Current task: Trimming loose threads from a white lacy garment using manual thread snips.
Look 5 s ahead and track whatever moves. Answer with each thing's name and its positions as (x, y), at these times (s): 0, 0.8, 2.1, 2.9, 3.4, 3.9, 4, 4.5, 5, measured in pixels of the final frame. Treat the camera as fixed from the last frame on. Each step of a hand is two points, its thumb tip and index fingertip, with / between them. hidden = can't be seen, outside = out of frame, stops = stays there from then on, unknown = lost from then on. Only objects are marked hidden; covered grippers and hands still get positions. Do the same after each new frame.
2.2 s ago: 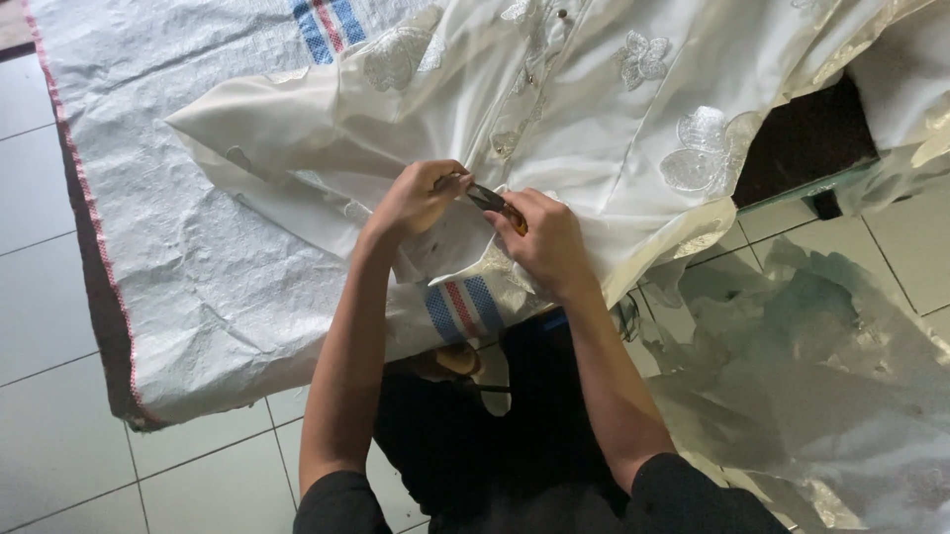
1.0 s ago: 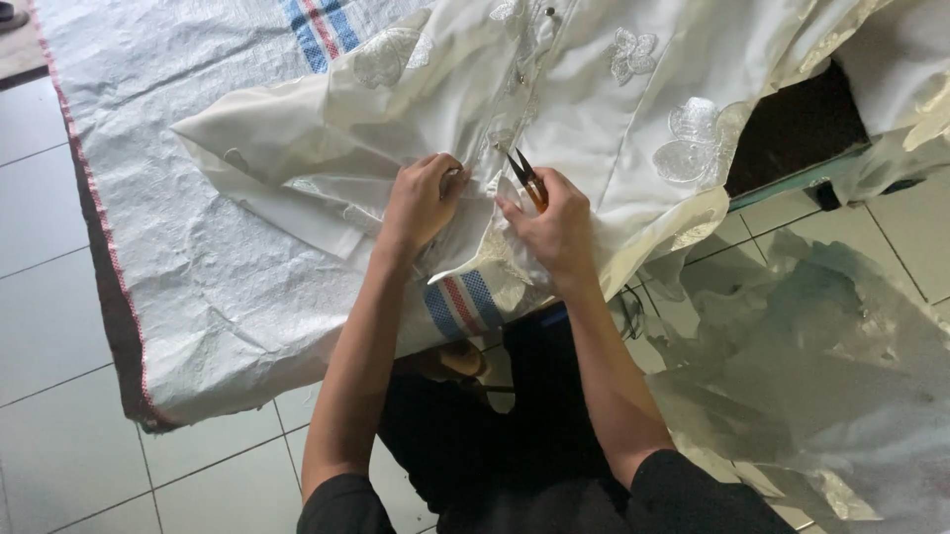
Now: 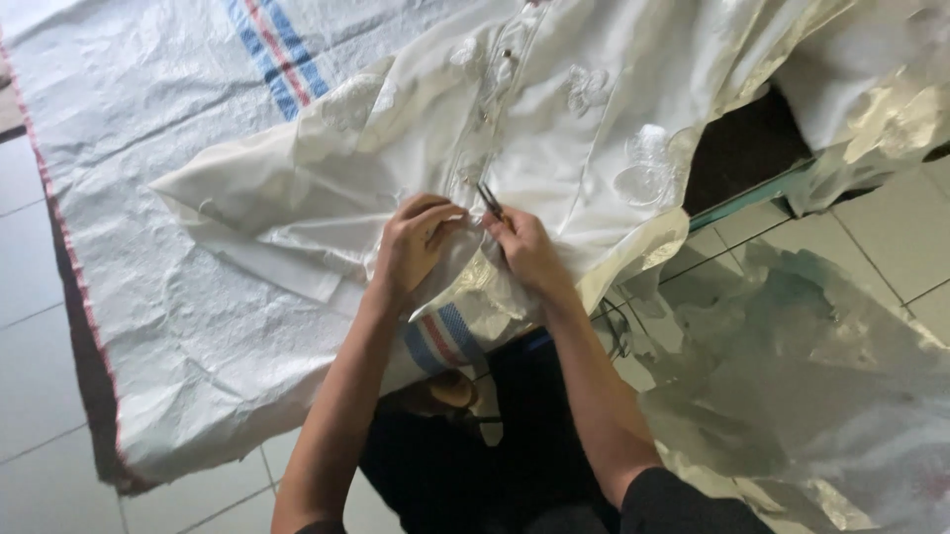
white lacy garment: (505, 148) (528, 115) (492, 159) (496, 159) (495, 157) (494, 159) (494, 160) (493, 161) (498, 170)
orange-handled thread snips: (493, 205) (497, 216) (488, 238) (485, 243) (432, 282) (468, 250) (471, 248) (482, 284) (503, 369)
left hand: (460, 219)/(463, 214) (451, 217)/(450, 215) (396, 257)/(384, 249) (409, 259)/(409, 265) (406, 262)/(402, 270) (366, 243)/(365, 249) (355, 241)/(358, 248) (389, 298)/(390, 297) (390, 327)/(382, 305)
right hand: (475, 229)/(479, 253) (474, 232)/(476, 240) (462, 253)/(479, 249) (467, 254)/(495, 232) (427, 305)/(445, 288) (455, 266)/(475, 259) (457, 262)/(476, 256) (457, 297)/(480, 285) (500, 363)/(480, 344)

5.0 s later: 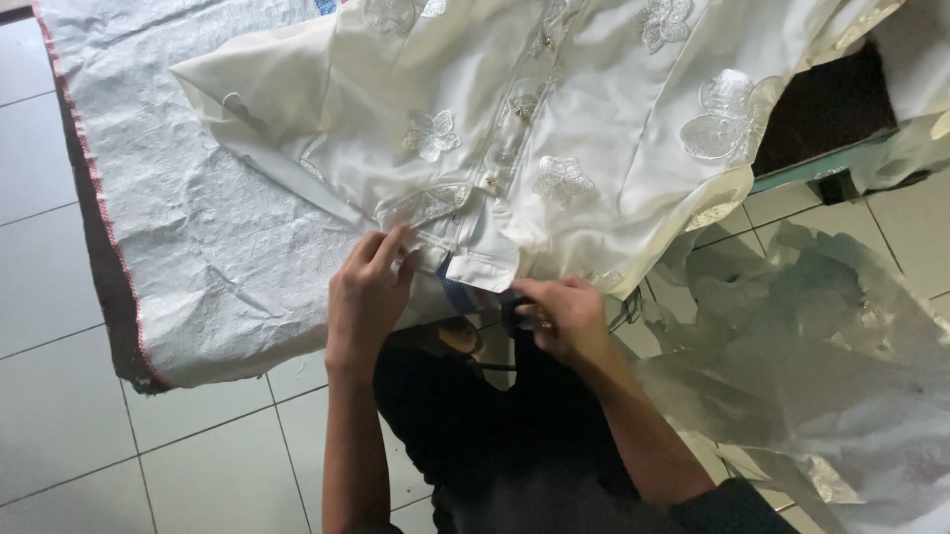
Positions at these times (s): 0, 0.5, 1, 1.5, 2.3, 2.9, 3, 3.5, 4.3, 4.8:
white lacy garment: (552, 96) (545, 103) (545, 103) (578, 58) (640, 76) (617, 82) (606, 77) (586, 80) (542, 120) (548, 128)
orange-handled thread snips: (527, 313) (675, 306) (712, 251) (691, 238) (668, 284) (637, 347) (617, 319) (535, 280) (505, 310) (496, 336)
left hand: (416, 255)/(410, 231) (382, 247)/(383, 230) (345, 236)/(349, 219) (396, 212)/(384, 212) (350, 306)/(401, 237) (426, 290)/(414, 246) (440, 304)/(432, 260) (414, 336)/(356, 323) (434, 322)/(442, 318) (456, 326)/(461, 328)
right hand: (524, 307)/(507, 285) (682, 280)/(664, 270) (708, 234)/(709, 234) (714, 230)/(695, 225) (580, 287)/(551, 289) (590, 355)/(579, 337) (565, 309)/(558, 289) (471, 297)/(486, 291) (468, 315)/(491, 287) (496, 348)/(510, 332)

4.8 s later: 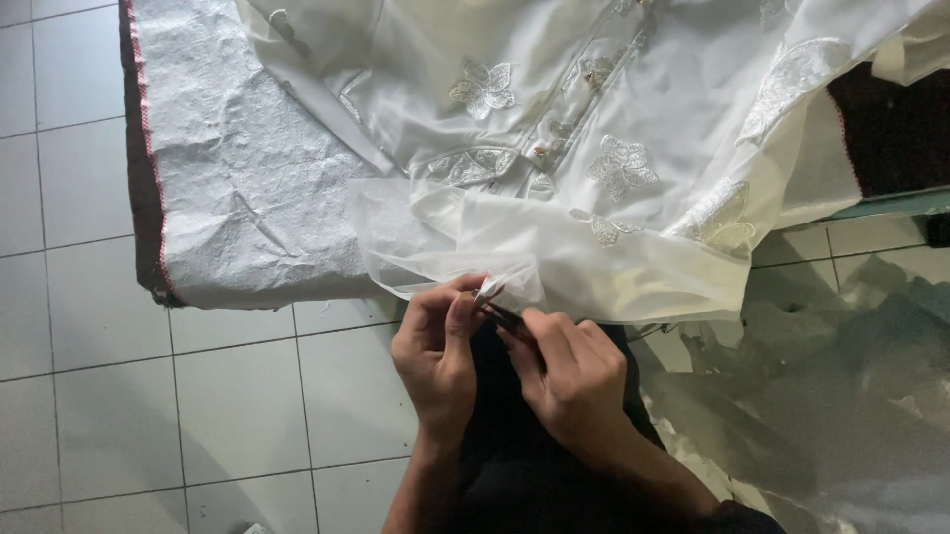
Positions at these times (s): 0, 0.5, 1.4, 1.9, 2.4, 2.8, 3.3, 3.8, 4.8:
white lacy garment: (609, 89) (618, 93) (614, 103) (615, 107) (612, 117) (608, 123) (607, 122) (607, 124) (671, 11)
orange-handled thread snips: (506, 319) (501, 312) (543, 324) (580, 320) (560, 324) (575, 322) (571, 319) (563, 316) hidden
left hand: (464, 300)/(469, 303) (469, 306)/(477, 309) (473, 313)/(481, 314) (519, 305)/(489, 278) (520, 309)/(512, 308) (515, 304)/(509, 305) (514, 309)/(498, 304) (514, 314)/(499, 307) (381, 42)/(365, 22)
right hand: (503, 332)/(522, 317) (496, 320)/(513, 308) (534, 336)/(547, 324) (557, 330)/(568, 317) (545, 336)/(549, 329) (557, 337)/(567, 331) (552, 333)/(565, 328) (552, 327)/(554, 319) outside

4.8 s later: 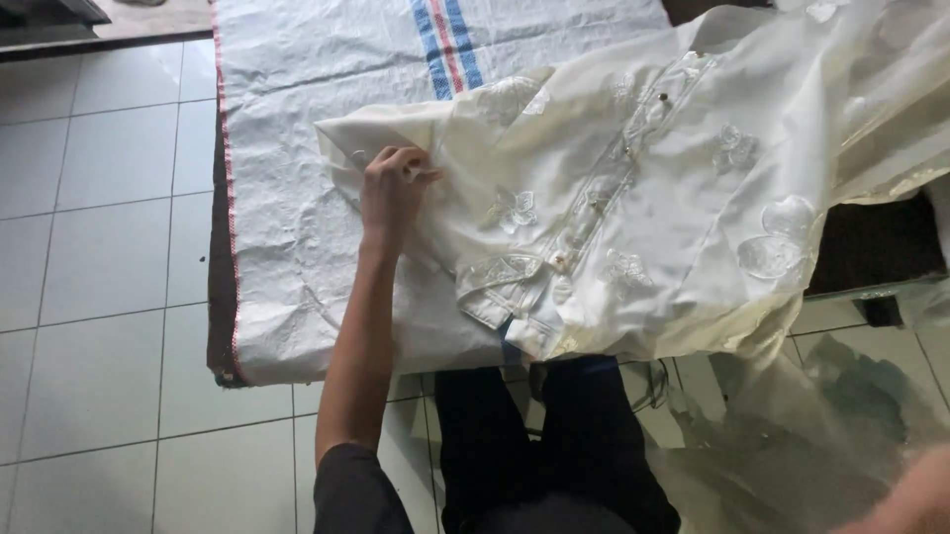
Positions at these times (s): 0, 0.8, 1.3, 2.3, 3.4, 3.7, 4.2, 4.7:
white lacy garment: (653, 163) (626, 160) (627, 167) (627, 167) (654, 184) (637, 193) (616, 189) (615, 180)
orange-handled thread snips: hidden (440, 176) (448, 149) (431, 174) (450, 174) (452, 166) (399, 276) (448, 310)
left hand: (433, 169)/(424, 156) (402, 152)/(404, 152) (316, 149)/(283, 123) (382, 147)/(383, 147) (142, 190)/(161, 192) (245, 222)/(279, 221) (306, 350)/(302, 360) (434, 363)/(415, 349)
right hand: outside/(939, 410) (429, 188)/(443, 181) (436, 161)/(446, 156) (428, 185)/(436, 177) (441, 183)/(448, 183) (427, 186)/(426, 189) (414, 294)/(404, 292) (409, 327)/(410, 324)

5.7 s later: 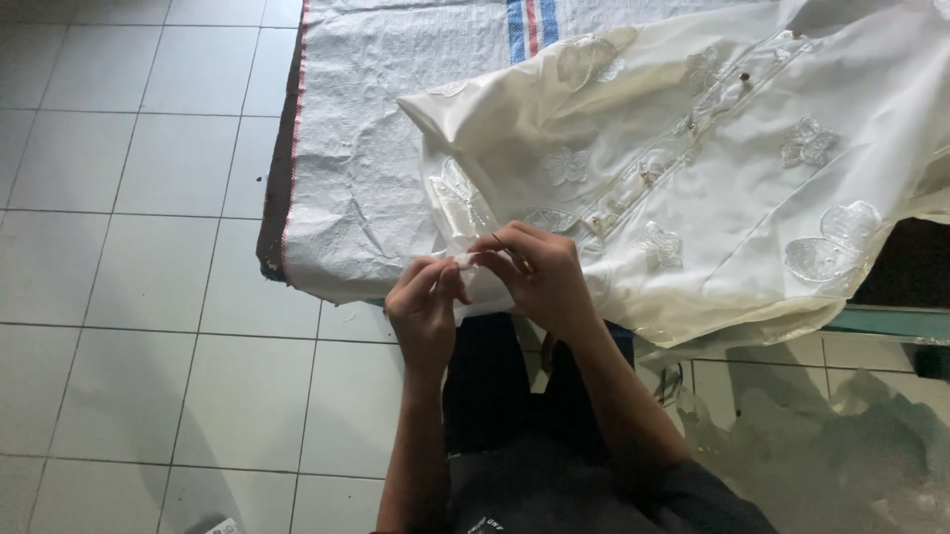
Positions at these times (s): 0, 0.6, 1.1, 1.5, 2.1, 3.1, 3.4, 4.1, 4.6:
orange-handled thread snips: (518, 260) (524, 251) (529, 256) (532, 267) (510, 275) (517, 275) (525, 275) (514, 282) (532, 284)
left hand: (453, 264)/(463, 257) (487, 285)/(451, 266) (474, 264)/(467, 256) (480, 264)/(475, 252) (487, 268)/(481, 254) (499, 270)/(493, 257) (499, 270)/(494, 257) (507, 279)/(497, 267) (496, 279)/(502, 265)
right hand: (476, 256)/(472, 249) (477, 260)/(469, 253) (477, 266)/(480, 253) (505, 278)/(509, 259) (507, 284)/(504, 285) (518, 286)/(517, 292) (527, 283)/(524, 293) (511, 291)/(515, 292) (520, 301)/(529, 293)

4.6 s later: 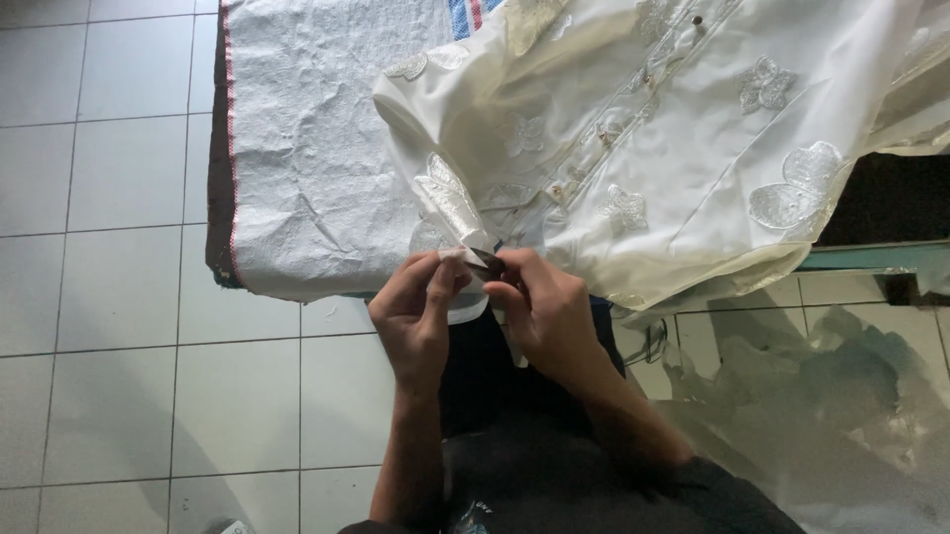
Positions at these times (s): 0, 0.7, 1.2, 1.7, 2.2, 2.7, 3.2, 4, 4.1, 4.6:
white lacy garment: (661, 113) (661, 116) (661, 115) (658, 119) (662, 121) (643, 142) (642, 136) (641, 127) (603, 163) (511, 182)
orange-handled thread snips: (490, 266) (486, 268) (492, 268) (486, 271) (493, 267) (506, 285) (576, 277) hidden hidden hidden
left hand: (451, 264)/(456, 249) (464, 271)/(467, 253) (461, 269)/(467, 252) (457, 270)/(472, 268) (455, 273)/(469, 272) (170, 242)/(178, 230) unknown
right hand: (478, 286)/(489, 274) (477, 282)/(487, 276) (487, 288)/(494, 282) (474, 287)/(492, 276) (491, 278)/(501, 278) (477, 310)/(496, 276) (562, 293)/(578, 245) (513, 327)/(515, 331) (463, 356)/(479, 358) (367, 389)/(365, 385)

